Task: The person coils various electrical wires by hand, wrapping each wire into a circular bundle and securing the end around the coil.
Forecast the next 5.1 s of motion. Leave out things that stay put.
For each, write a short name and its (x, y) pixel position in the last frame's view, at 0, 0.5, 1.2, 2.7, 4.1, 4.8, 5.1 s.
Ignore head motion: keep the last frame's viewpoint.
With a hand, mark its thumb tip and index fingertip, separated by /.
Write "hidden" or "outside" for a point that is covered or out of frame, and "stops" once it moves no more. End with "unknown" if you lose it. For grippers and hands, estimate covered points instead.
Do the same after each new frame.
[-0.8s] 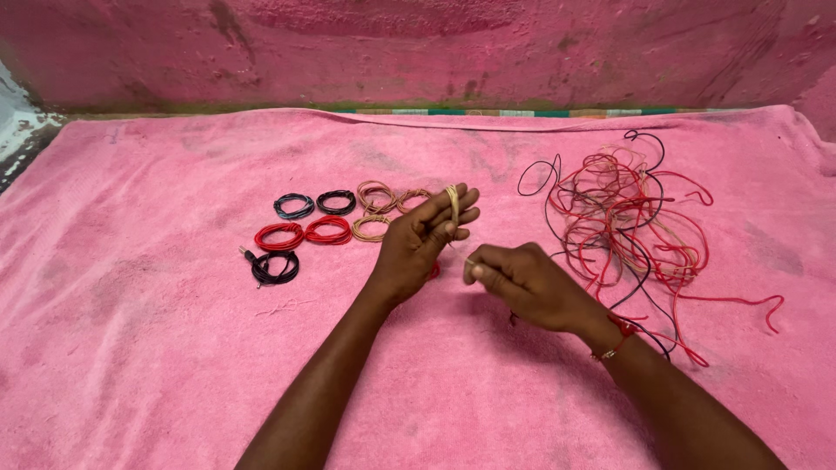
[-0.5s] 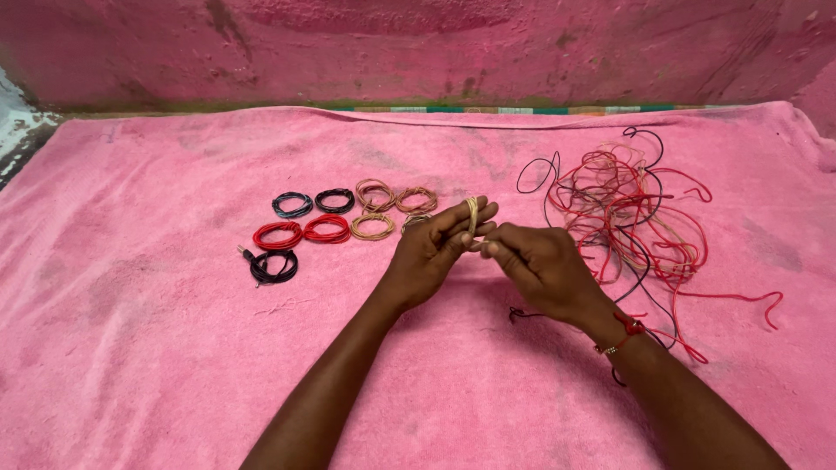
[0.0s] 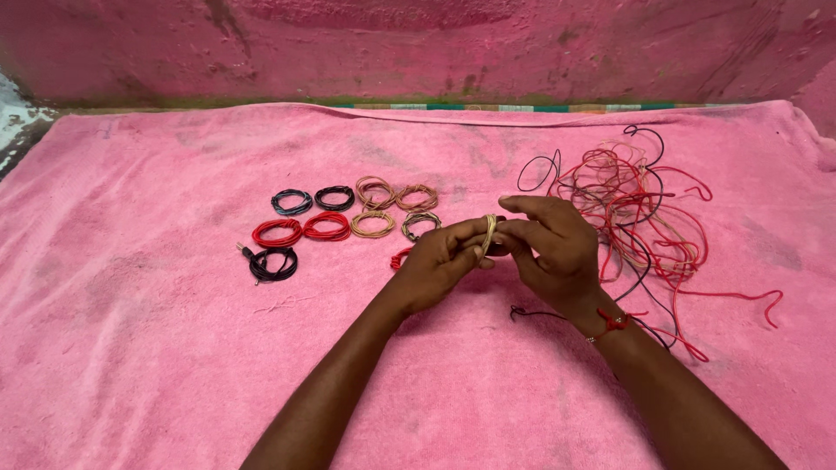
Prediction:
left hand: (483, 251)/(503, 221) (487, 266)/(510, 244) (488, 241)/(489, 228) (479, 237)/(486, 216) (470, 246)/(468, 245) (475, 240)/(473, 237) (471, 234)/(468, 232)
right hand: (499, 233)/(503, 222) (505, 239)/(500, 236) (497, 229)/(499, 223) (502, 227)/(501, 226) (490, 244)/(489, 240) (485, 249)/(491, 239) (480, 251)/(485, 238)

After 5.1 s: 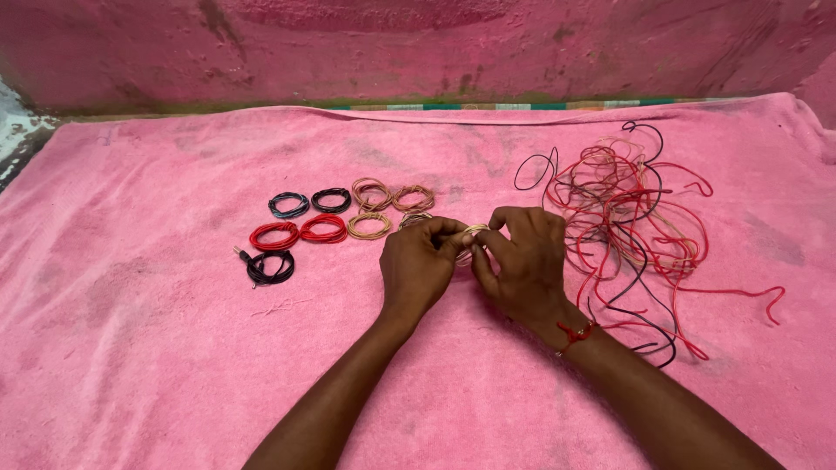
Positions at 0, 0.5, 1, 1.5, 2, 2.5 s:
tan wire coil: (470, 240) (464, 241) (488, 255) (496, 256) (474, 242) (471, 257)
left hand: (467, 233)/(463, 231) (458, 233)/(457, 230) (485, 252)/(483, 247) (482, 250)/(496, 235) (468, 236)/(462, 230) (467, 252)/(465, 250)
right hand: (476, 249)/(480, 237) (478, 243)/(480, 235) (494, 222)/(498, 228) (500, 217)/(497, 219) (478, 241)/(495, 215) (478, 264)/(469, 249)

